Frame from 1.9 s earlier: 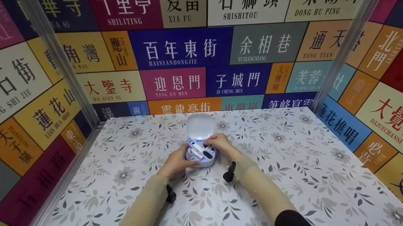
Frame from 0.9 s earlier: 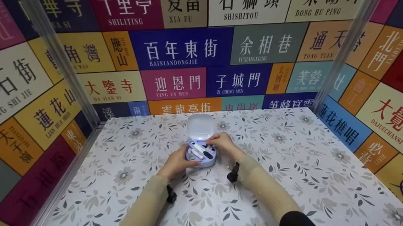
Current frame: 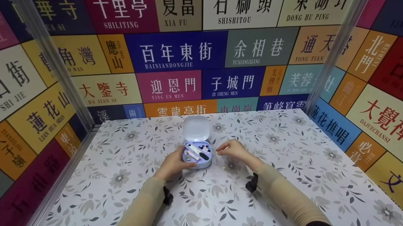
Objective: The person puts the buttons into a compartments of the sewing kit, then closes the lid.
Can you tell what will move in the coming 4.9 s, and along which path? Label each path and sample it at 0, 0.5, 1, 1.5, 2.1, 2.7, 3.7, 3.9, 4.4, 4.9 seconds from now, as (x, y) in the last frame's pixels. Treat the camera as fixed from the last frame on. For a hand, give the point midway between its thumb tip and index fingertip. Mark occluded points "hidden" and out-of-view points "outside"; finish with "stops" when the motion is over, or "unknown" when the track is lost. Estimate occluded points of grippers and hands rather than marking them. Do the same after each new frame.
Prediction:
right hand: (221, 149) (227, 157) (227, 162) (228, 165) (227, 165) (227, 165) (228, 163) (229, 163) (229, 161) (231, 160)

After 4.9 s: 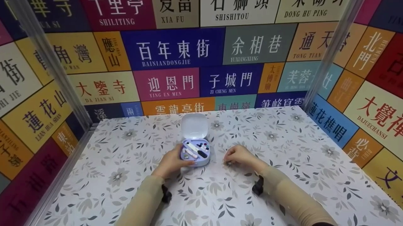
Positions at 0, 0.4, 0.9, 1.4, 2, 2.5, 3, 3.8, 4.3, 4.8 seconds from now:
small pale button: (225, 163) (226, 159) (227, 154) (226, 150) (224, 148) (222, 148) (221, 148) (217, 146) (216, 145) (212, 143)
right hand: (229, 157) (231, 154) (231, 150) (231, 145) (228, 144) (226, 143) (224, 143) (222, 141) (220, 141) (217, 140)

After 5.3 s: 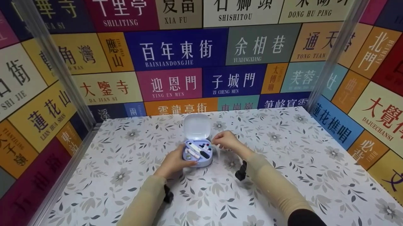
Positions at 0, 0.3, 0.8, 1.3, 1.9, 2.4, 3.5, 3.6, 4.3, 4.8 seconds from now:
right hand: (216, 140) (215, 139) (214, 138) (212, 137) (210, 138) stops

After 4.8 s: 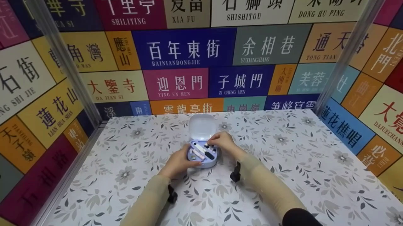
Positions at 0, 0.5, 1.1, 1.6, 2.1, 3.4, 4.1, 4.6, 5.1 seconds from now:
left hand: (201, 150) (201, 150) (202, 151) (201, 150) (202, 151) (200, 120) (199, 119) (199, 122) (199, 125)
right hand: (212, 139) (218, 136) (221, 141) (218, 147) stops

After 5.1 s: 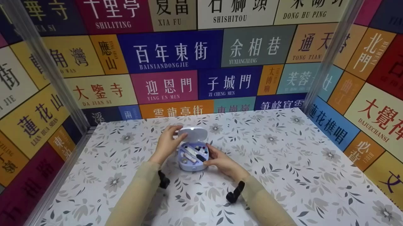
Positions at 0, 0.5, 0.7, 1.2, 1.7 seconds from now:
left hand: (189, 127) (189, 129) (190, 131) (190, 133) (191, 140)

